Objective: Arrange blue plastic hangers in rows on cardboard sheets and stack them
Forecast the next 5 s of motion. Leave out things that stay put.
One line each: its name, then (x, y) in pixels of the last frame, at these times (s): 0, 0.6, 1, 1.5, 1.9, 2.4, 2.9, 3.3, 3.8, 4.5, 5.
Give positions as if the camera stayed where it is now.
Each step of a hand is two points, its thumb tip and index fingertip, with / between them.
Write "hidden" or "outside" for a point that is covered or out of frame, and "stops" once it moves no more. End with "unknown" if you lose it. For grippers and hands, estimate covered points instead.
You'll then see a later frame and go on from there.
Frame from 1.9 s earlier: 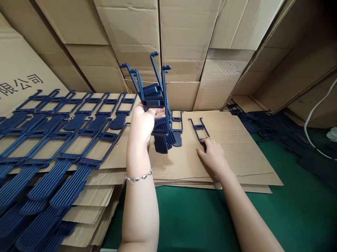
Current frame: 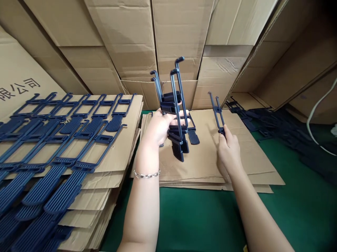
blue plastic hanger: (219, 119) (214, 132) (215, 133) (215, 132) (215, 133) (204, 129) (199, 127) (199, 127) (199, 129) (199, 129) hidden
blue plastic hanger: hidden hidden hidden hidden hidden hidden hidden (193, 132) (221, 129) (214, 127) (213, 125)
blue plastic hanger: hidden hidden hidden hidden hidden hidden hidden hidden (171, 125) (188, 129) (198, 130)
small bunch of blue hangers: (173, 113) (166, 111) (164, 111) (166, 111) (160, 109) (164, 113) (173, 122) (187, 116) hidden hidden hidden
left hand: (181, 110)/(180, 103) (172, 105)/(172, 100) (170, 105)/(171, 101) (171, 105)/(171, 101) (164, 104)/(164, 100) (165, 107)/(164, 104) (174, 114)/(176, 113) (191, 116)/(194, 114) (178, 108)/(184, 107) (188, 119)/(190, 121) (197, 123)/(202, 124)
right hand: (220, 135)/(221, 127) (215, 141)/(219, 134) (215, 143)/(222, 137) (222, 141)/(223, 133) (219, 141)/(221, 136) (206, 145)/(203, 136) (201, 142)/(198, 134) (193, 145)/(186, 144) (226, 140)/(229, 134) (217, 143)/(216, 134) (214, 135)/(207, 134)

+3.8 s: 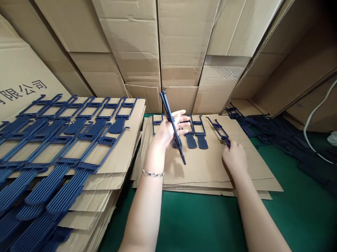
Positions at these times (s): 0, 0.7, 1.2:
blue plastic hanger: (221, 134) (215, 132) (214, 130)
blue plastic hanger: (174, 129) (190, 133) (199, 135)
left hand: (181, 113)/(186, 112) (190, 124)/(191, 125) (198, 127)/(203, 129)
right hand: (227, 145)/(229, 139) (218, 148)/(217, 139) (215, 140)/(208, 139)

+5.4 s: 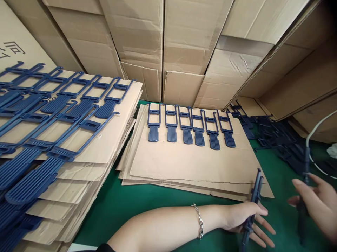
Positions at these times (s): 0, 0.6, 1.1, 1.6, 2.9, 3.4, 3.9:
large bunch of blue hangers: (252, 209) (253, 209) (257, 205) (255, 212) (253, 212) (259, 218) (257, 218)
few blue plastic hangers: hidden hidden (278, 144) (299, 144) hidden (289, 237) (284, 225)
left hand: (266, 216)/(270, 218) (274, 231)/(270, 220) (275, 233)/(267, 231) (274, 229)/(268, 230) (269, 204)/(276, 218) (277, 235)/(277, 237) (276, 222)/(274, 223)

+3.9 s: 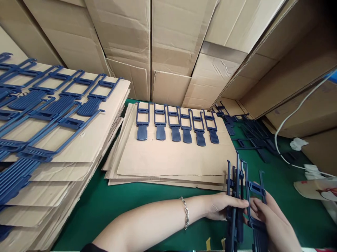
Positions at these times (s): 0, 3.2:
large bunch of blue hangers: (235, 204) (242, 194)
left hand: (249, 206)/(249, 207) (254, 218)/(253, 225)
right hand: (253, 196)/(253, 185) (241, 138)/(242, 131)

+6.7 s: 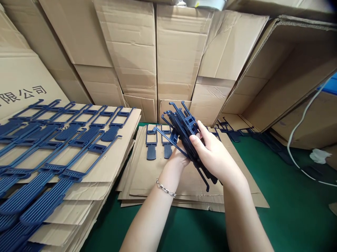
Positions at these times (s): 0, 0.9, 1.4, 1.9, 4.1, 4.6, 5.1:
large bunch of blue hangers: (189, 139) (161, 129) (171, 133) hidden (180, 148) (163, 138) (163, 138)
blue plastic hanger: hidden hidden (182, 131) (235, 135) (228, 177) stops
blue plastic hanger: hidden hidden hidden hidden (212, 155) (222, 188) (216, 184)
left hand: (198, 129)/(200, 129) (175, 118)/(175, 122) (188, 126)/(184, 129) unknown
right hand: (192, 137)/(199, 121) (220, 127)/(217, 123) (186, 154)/(188, 127) (231, 158)/(239, 137) (211, 194)/(212, 169) (221, 204)/(224, 190) (218, 198)/(221, 188)

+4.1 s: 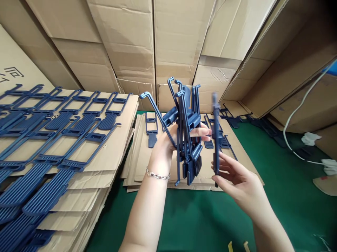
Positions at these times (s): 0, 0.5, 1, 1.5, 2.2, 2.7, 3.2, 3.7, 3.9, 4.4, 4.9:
large bunch of blue hangers: (185, 133) (166, 123) (166, 123) (170, 124) (187, 133) (179, 131) (160, 124) (159, 125) stops
blue plastic hanger: (216, 140) (223, 171) (217, 167) (215, 162) stops
blue plastic hanger: hidden hidden hidden hidden (199, 144) (209, 135) (210, 163) (207, 172) stops
left hand: (208, 127)/(202, 125) (180, 105)/(180, 111) (180, 104)/(179, 110) (185, 107)/(183, 110) (211, 121)/(208, 124) (200, 124)/(199, 127) (176, 106)/(177, 104) (171, 106)/(173, 102) stops
right hand: (215, 176)/(216, 153) (222, 184)/(224, 172) (219, 179)/(221, 171) (217, 173)/(220, 164) (205, 171)/(208, 154) (215, 173)/(209, 174) (219, 192)/(211, 188) (219, 201)/(212, 198) (220, 202)/(213, 199) (219, 200)/(214, 199) (216, 199)/(210, 196)

